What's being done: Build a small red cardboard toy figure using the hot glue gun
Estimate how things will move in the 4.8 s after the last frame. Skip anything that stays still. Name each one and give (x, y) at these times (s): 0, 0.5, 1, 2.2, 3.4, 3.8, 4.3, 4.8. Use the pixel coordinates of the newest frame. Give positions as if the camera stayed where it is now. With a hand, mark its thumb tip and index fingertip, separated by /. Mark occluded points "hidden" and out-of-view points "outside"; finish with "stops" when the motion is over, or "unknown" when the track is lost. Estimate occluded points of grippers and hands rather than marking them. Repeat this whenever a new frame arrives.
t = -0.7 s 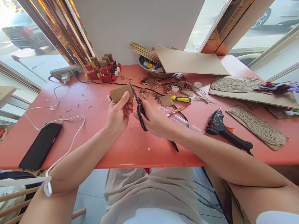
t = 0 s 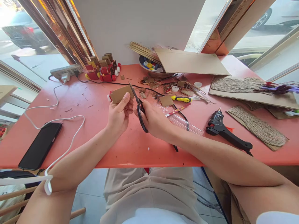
black-handled scissors: (139, 106) (139, 107) (140, 106) (153, 91) (150, 95) (152, 92) (154, 88) (158, 86)
small brown cardboard piece: (121, 94) (121, 94) (122, 95) (136, 98) (137, 98) (139, 93) (144, 96) (145, 93)
left hand: (134, 88)/(129, 97) (134, 88)/(128, 98) (135, 88)/(128, 98) (147, 98)/(138, 106) (148, 97)/(133, 107) (151, 103)/(141, 106) (154, 106)/(142, 110) (153, 105)/(142, 109)
right hand: (134, 110)/(137, 113) (130, 111)/(136, 116) (121, 108)/(134, 117) (136, 103)/(148, 100) (134, 111)/(144, 107) (134, 104)/(146, 102) (136, 99)/(150, 97) (136, 94)/(153, 95)

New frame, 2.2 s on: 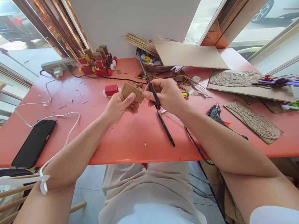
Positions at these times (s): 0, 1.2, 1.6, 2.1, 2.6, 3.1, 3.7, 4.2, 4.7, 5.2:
black-handled scissors: (150, 85) (146, 89) (148, 86) (151, 81) (155, 79) (153, 80) (151, 80) (154, 89) (156, 92) (158, 92)
small brown cardboard piece: (132, 93) (133, 93) (135, 87) (140, 90) (141, 88) (141, 88) (134, 84) (132, 84) (135, 87) (136, 87)
left hand: (143, 92)/(135, 101) (145, 92)/(130, 102) (148, 98)/(138, 101) (150, 101)/(139, 105) (149, 99)/(139, 104) (148, 98)/(139, 104) (140, 92)/(131, 97) (137, 91)/(128, 96) (141, 95)/(132, 99) (143, 96)/(133, 101)
right hand: (132, 98)/(145, 95) (130, 106)/(141, 102) (130, 99)/(143, 97) (132, 94)/(147, 92) (131, 88)/(150, 89) (130, 89)/(148, 89) (132, 95)/(148, 94) (143, 101)/(157, 97) (146, 101)/(162, 100) (145, 100)/(163, 101)

